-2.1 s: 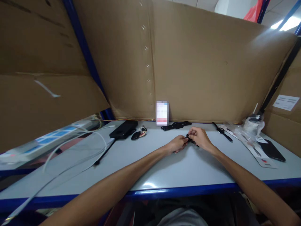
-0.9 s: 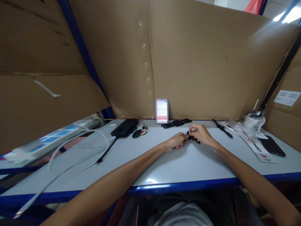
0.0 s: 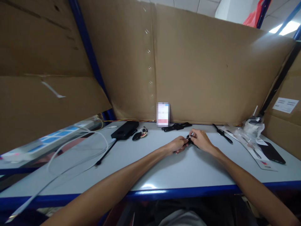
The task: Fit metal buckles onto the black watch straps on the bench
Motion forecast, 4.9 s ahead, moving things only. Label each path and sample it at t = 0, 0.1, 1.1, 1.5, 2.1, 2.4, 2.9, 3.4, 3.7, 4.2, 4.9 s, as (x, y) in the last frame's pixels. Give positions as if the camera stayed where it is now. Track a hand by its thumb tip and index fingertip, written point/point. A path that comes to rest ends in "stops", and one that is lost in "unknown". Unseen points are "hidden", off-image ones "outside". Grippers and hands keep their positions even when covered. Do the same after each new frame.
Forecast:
black watch strap: (188, 139) (188, 140) (188, 131) (191, 135) (185, 131) (192, 140) (191, 141) (187, 136) (180, 133) (181, 134) (180, 131)
small square metal plate: hidden hidden hidden hidden (195, 133) (194, 133) (196, 138) (208, 135) (213, 134) (215, 141) (215, 141)
left hand: (190, 140)/(187, 145) (190, 140)/(187, 145) (187, 133)/(185, 139) (191, 134)/(187, 143) (185, 129)/(183, 138) (192, 135)/(185, 145) (195, 137)/(186, 147) (188, 133)/(180, 142) (177, 131)/(174, 138) (178, 135)/(174, 136) (175, 134)/(176, 133)
right hand: (192, 138)/(190, 137) (191, 138)/(190, 137) (196, 129)/(196, 133) (189, 132)/(191, 137) (193, 131)/(199, 134) (195, 131)/(198, 133) (194, 138)/(193, 137) unknown

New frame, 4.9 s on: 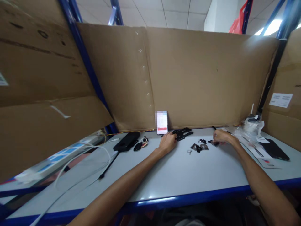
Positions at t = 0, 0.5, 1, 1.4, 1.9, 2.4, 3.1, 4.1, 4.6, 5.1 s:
black watch strap: (221, 134) (221, 134) (221, 134) (221, 134) (220, 133) (210, 126) (190, 145) (187, 143) stops
left hand: (175, 140)/(176, 139) (176, 138)/(175, 137) (188, 145)/(189, 145) (188, 151)/(188, 149) (193, 153)/(198, 147) (191, 142)/(194, 135) (191, 146)/(188, 154) (188, 143)/(185, 153) (188, 143)/(184, 152) (190, 142)/(184, 151)
right hand: (214, 143)/(215, 142) (210, 146)/(210, 143) (226, 129)/(226, 131) (220, 132)/(223, 132) (219, 135)/(223, 134) (211, 132)/(212, 128) (194, 151)/(191, 141) (190, 143)/(192, 145) (190, 143)/(191, 143) (191, 142)/(188, 142)

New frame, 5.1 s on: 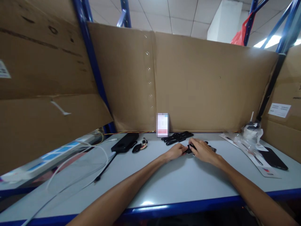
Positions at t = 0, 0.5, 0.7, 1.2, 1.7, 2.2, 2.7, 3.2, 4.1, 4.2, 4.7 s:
right hand: (192, 147)/(189, 146) (196, 145)/(192, 149) (196, 144)/(190, 146) (196, 145)/(189, 147) (197, 146)/(188, 149) (197, 145)/(190, 149) (196, 145)/(191, 148) (191, 147)/(190, 147) (193, 146)/(188, 144) (191, 147)/(189, 146) (197, 143)/(193, 143)

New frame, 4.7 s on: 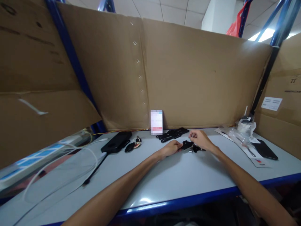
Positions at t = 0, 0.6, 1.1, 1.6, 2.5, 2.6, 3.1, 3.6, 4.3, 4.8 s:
black watch strap: (187, 145) (187, 144) (188, 148) (188, 148) (181, 130) (172, 126) (181, 133) (183, 135) (176, 135) (179, 141)
small square metal plate: hidden hidden hidden hidden (187, 141) (194, 138) (201, 143) hidden hidden hidden
left hand: (185, 145)/(180, 152) (187, 144)/(180, 151) (187, 148)/(179, 154) (188, 147)/(180, 153) (179, 131)/(177, 140) (174, 128)/(173, 136) (184, 140)/(176, 142) (184, 143)/(180, 144) (172, 142)/(172, 142) (173, 145)/(174, 143)
right hand: (192, 139)/(189, 139) (208, 137)/(209, 137) (186, 147)/(186, 147) (188, 141)/(187, 141) (191, 140)/(192, 142) (196, 137)/(197, 140) (205, 145)/(207, 145) (210, 139)/(208, 140) (212, 131)/(208, 132) (211, 134)/(208, 137)

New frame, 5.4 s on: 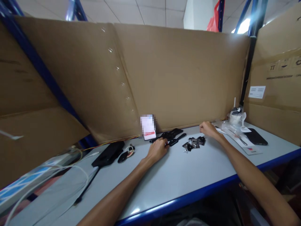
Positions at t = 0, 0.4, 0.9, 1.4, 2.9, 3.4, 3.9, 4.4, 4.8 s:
left hand: (167, 145)/(167, 145) (169, 143)/(169, 142) (168, 141)/(167, 141) (167, 138)/(166, 139) (167, 143)/(174, 143) (168, 144)/(175, 143) (167, 142)/(174, 141) (154, 134)/(158, 133) (174, 145)/(179, 143)
right hand: (204, 129)/(201, 132) (203, 130)/(200, 132) (204, 130)/(201, 132) (205, 130)/(202, 132) (205, 133)/(202, 134) (205, 133)/(202, 135) (205, 133)/(202, 134) (207, 133)/(205, 135) (205, 140)/(204, 138)

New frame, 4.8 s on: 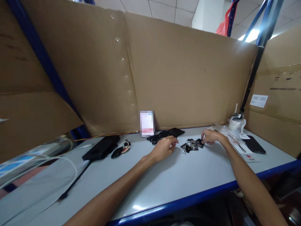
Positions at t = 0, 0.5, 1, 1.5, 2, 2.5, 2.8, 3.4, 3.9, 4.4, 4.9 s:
pile of metal buckle parts: (192, 145) (186, 147) (187, 148) (195, 141) (196, 142) (200, 144) (198, 146) (192, 150) stops
black watch strap: hidden hidden hidden hidden hidden hidden hidden hidden (168, 137) (172, 138) (168, 147)
left hand: (172, 145)/(178, 144) (170, 142)/(171, 137) (188, 156)/(187, 140) (201, 146)/(197, 136) (201, 145)/(196, 140) (203, 138)/(200, 139) (198, 139)/(198, 140) (184, 135)/(187, 132) (173, 139)/(171, 137) (175, 140)/(172, 142) (170, 144)/(171, 145)
right hand: (203, 143)/(202, 141) (194, 141)/(191, 139) (207, 135)/(204, 133) (200, 140)/(195, 140) (201, 137)/(198, 137) (207, 134)/(204, 135) (207, 135)/(204, 136) (205, 136)/(204, 137) (207, 130)/(204, 129) (196, 131)/(198, 136) (189, 151)/(189, 144)

